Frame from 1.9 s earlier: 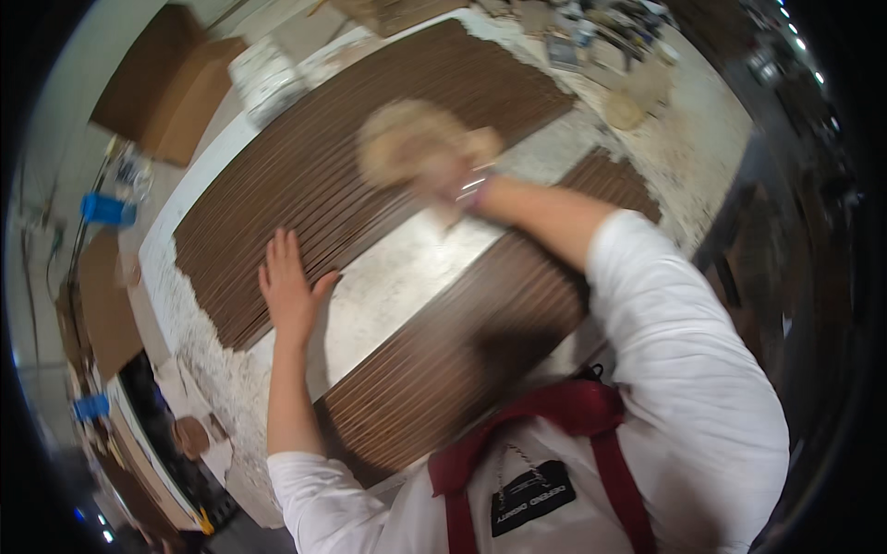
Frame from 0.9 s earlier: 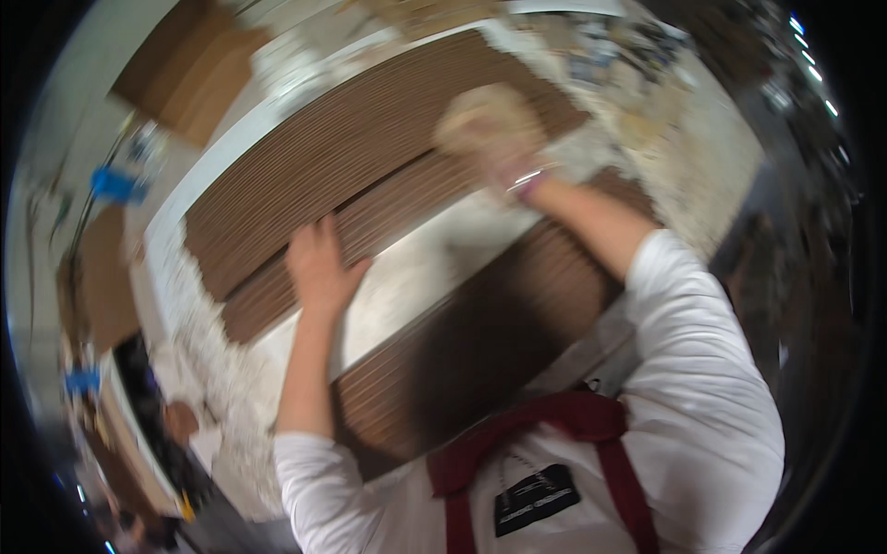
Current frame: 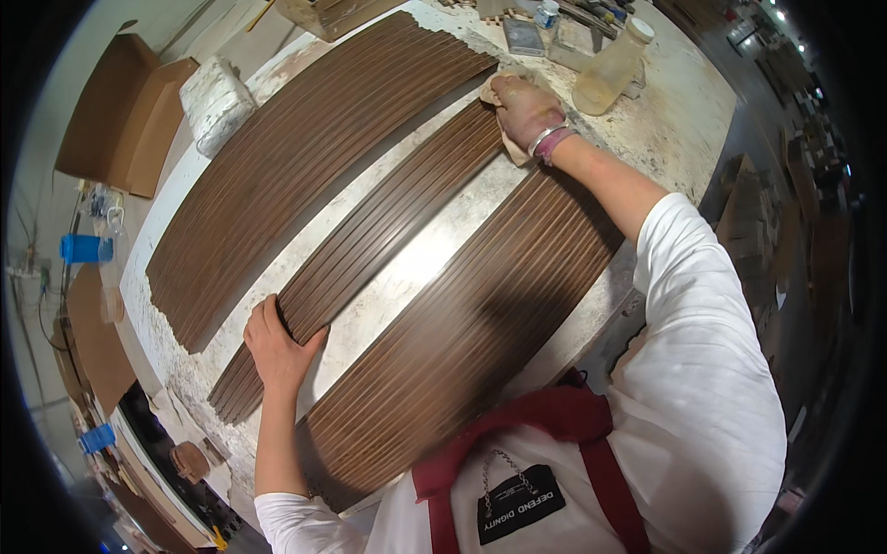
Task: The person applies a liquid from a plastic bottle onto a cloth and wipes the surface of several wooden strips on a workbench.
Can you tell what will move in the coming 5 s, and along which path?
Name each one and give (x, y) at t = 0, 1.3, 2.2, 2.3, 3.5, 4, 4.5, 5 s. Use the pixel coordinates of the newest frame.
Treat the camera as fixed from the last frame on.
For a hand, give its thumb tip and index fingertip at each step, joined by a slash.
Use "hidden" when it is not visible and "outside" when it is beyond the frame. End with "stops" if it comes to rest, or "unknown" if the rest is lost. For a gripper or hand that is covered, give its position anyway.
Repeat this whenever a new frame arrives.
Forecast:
stained beige cloth: (507, 111) (465, 119) (503, 128) (551, 118) (477, 96) (530, 97) (489, 107) (523, 101)
bunch of brown wooden strips: (371, 233) (365, 234) (374, 225) (387, 213) (351, 233) (352, 223) (350, 236) (353, 232)
left hand: (320, 331)/(273, 294) (323, 333)/(275, 302) (347, 321)/(292, 272) (403, 269)/(351, 202) (431, 200)/(394, 141) (438, 199)/(404, 138) (431, 196)/(398, 139) (441, 202)/(408, 144)
right hand: (496, 96)/(488, 97) (444, 142)/(431, 138) (490, 125)/(479, 106) (544, 93)/(543, 78) (459, 111)/(444, 106) (513, 69)/(512, 61) (479, 110)/(468, 107) (521, 88)/(507, 74)

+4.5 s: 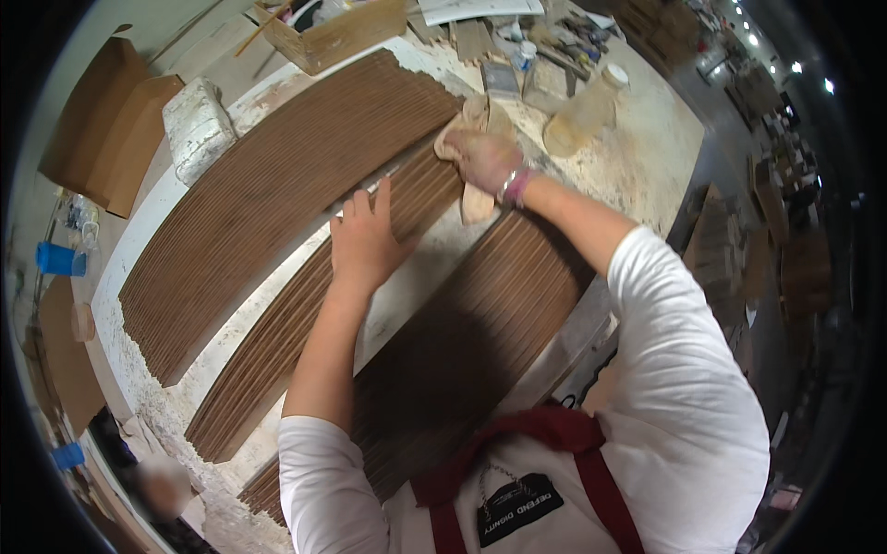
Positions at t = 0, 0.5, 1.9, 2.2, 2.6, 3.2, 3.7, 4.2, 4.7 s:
stained beige cloth: (473, 150) (505, 144) (476, 155) (517, 136) (528, 145) (501, 146) (522, 138) (543, 234) (614, 244)
bunch of brown wooden strips: (330, 274) (337, 269) (329, 281) (339, 267) (342, 261) (341, 261) (352, 261) (324, 265) (324, 265)
left hand: (410, 237)/(382, 178) (420, 243)/(392, 183) (415, 237)/(391, 177) (423, 240)/(399, 178) (425, 240)/(400, 180) (376, 294)/(333, 239) (398, 283)/(358, 234) (514, 230)/(518, 203) (638, 182)/(633, 189)
right hand: (462, 153)/(451, 149) (504, 131)/(492, 116) (460, 136)/(452, 125) (510, 98)/(510, 90) (529, 110)/(524, 96) (493, 114)/(489, 110) (516, 101)/(518, 100) (589, 193)/(559, 180) (634, 225)/(606, 209)

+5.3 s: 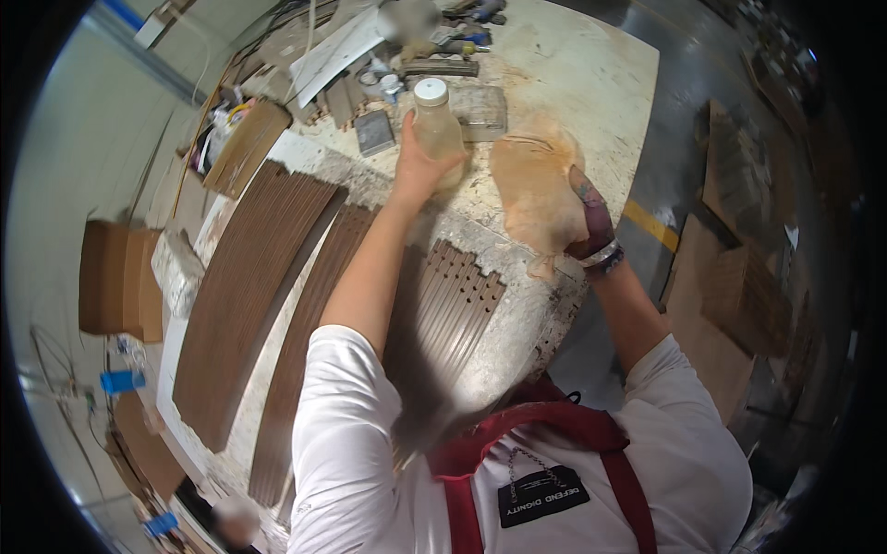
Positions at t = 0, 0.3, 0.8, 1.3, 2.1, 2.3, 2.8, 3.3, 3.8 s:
stained beige cloth: (535, 187) (541, 199) (511, 218) (505, 227) (581, 215) (506, 200) (246, 474) (243, 469) (249, 486)
clear plastic bottle with white cap: (438, 133) (450, 167) (400, 163) (375, 202) (442, 130) (430, 161) stops
bunch of brown wooden strips: (305, 325) (305, 325) (305, 325) (305, 325) (305, 325) (305, 325) (336, 354) (326, 327) (331, 341)
left hand: (464, 154)/(414, 115) (440, 182)/(459, 137) (415, 178)/(454, 158) (397, 210)/(434, 185) (467, 150)/(424, 121) (389, 271)/(346, 233) (326, 395)/(294, 378) (300, 391)/(286, 369) (294, 397)/(282, 382)
right hand: (574, 168)/(536, 163) (585, 175)/(539, 171) (551, 184)/(510, 180) (537, 194)/(502, 194) (606, 215)/(584, 198) (542, 195)/(508, 190) (253, 473)/(250, 469) (258, 476)/(253, 477) (267, 486)/(260, 485)

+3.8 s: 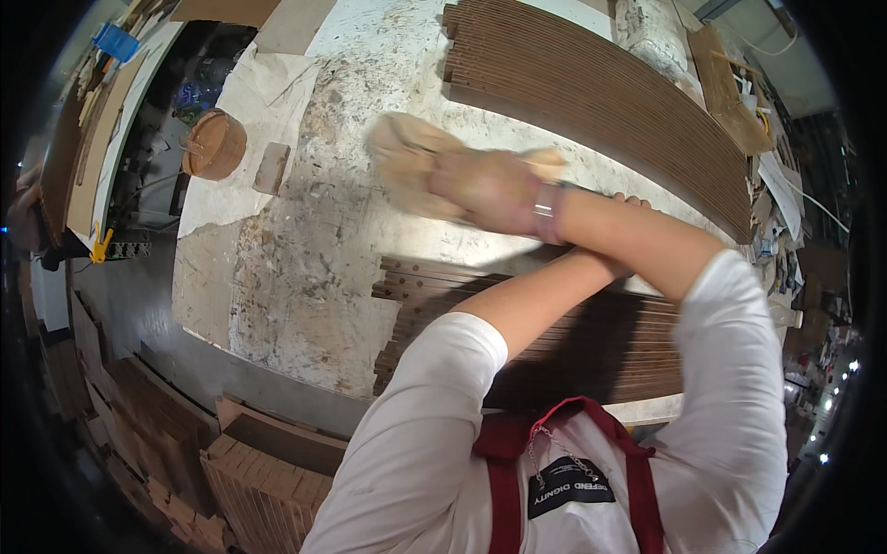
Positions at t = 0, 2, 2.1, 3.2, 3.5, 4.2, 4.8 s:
stained beige cloth: (416, 163) (401, 159) (382, 152) (536, 208) (704, 269) (709, 258) (736, 278)
bunch of brown wooden strips: (589, 215) (594, 221) (589, 220) (596, 217) (596, 213) (600, 217) (607, 218)
left hand: (647, 247)/(650, 224) (637, 261)/(643, 220) (636, 263)/(643, 221) (440, 211)/(455, 139) (463, 225)/(488, 141) (578, 243)/(604, 183) (576, 245)/(601, 181)
right hand: (449, 206)/(442, 191) (400, 167)/(396, 166) (383, 161)/(380, 157) (553, 198)/(541, 184) (698, 245)/(696, 242) (701, 239)/(693, 232) (741, 267)/(741, 257)

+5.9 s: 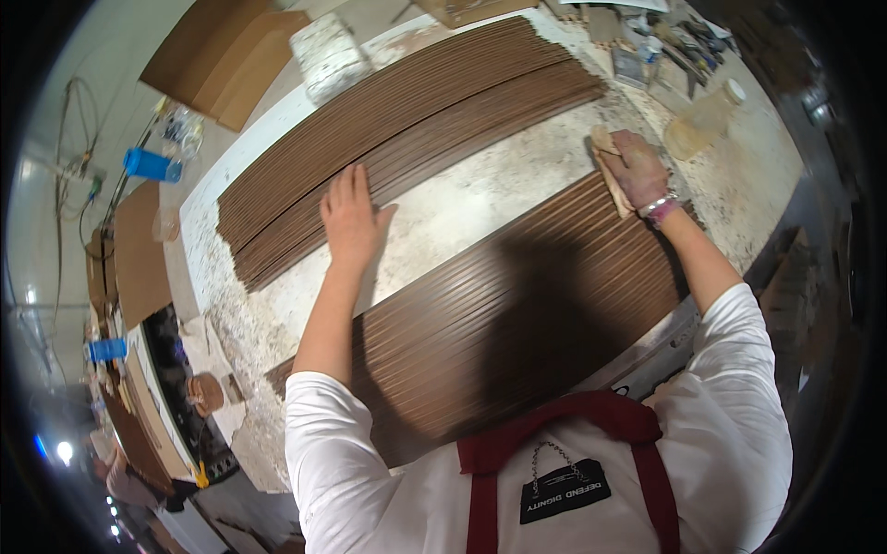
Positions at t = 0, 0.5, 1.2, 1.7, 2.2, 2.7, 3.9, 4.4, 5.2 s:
stained beige cloth: (611, 166) (608, 168) (440, 180) (486, 163) (592, 115) (531, 141) (571, 97) (553, 92) (522, 144)
bunch of brown wooden strips: (413, 157) (421, 155) (431, 180) (428, 190) (440, 191) (433, 201) (427, 187) (426, 190) (433, 192)
left hand: (392, 208)/(358, 166) (384, 209)/(359, 160) (413, 239)/(382, 184) (414, 236)/(382, 185) (420, 241)/(388, 191) (422, 245)/(389, 195) (416, 232)/(386, 175) (415, 236)/(386, 179) (416, 236)/(390, 183)
right hand: (603, 153)/(610, 140) (599, 156)/(605, 144) (445, 170)/(437, 166) (475, 148)/(477, 137) (570, 104)/(562, 101) (548, 130)/(536, 125) (552, 89)/(539, 85) (549, 83)/(549, 76) (530, 132)/(533, 140)

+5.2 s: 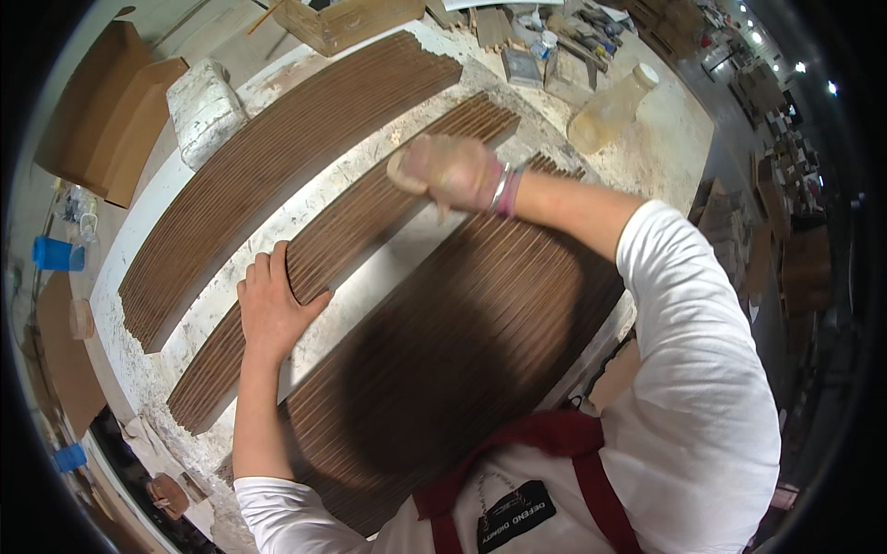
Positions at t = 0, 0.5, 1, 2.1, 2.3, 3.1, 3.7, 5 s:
stained beige cloth: (419, 173) (483, 117) (424, 162) (419, 173) (555, 127) (588, 239) (675, 216) (660, 191)
bunch of brown wooden strips: (330, 242) (322, 244) (327, 241) (328, 244) (343, 244) (317, 230) stops
left hand: (321, 296)/(282, 243) (324, 291)/(281, 236) (324, 293)/(282, 239) (323, 300)/(282, 246) (337, 299)/(292, 246) (552, 237)/(537, 208) (691, 153)/(693, 150) (642, 169)/(639, 161)
right hand: (426, 159)/(430, 166) (456, 100)/(465, 130) (445, 157)/(422, 147) (423, 139)/(424, 149) (528, 90)/(529, 83) (657, 208)/(618, 175) (678, 231)/(641, 216) (659, 210)/(650, 187)

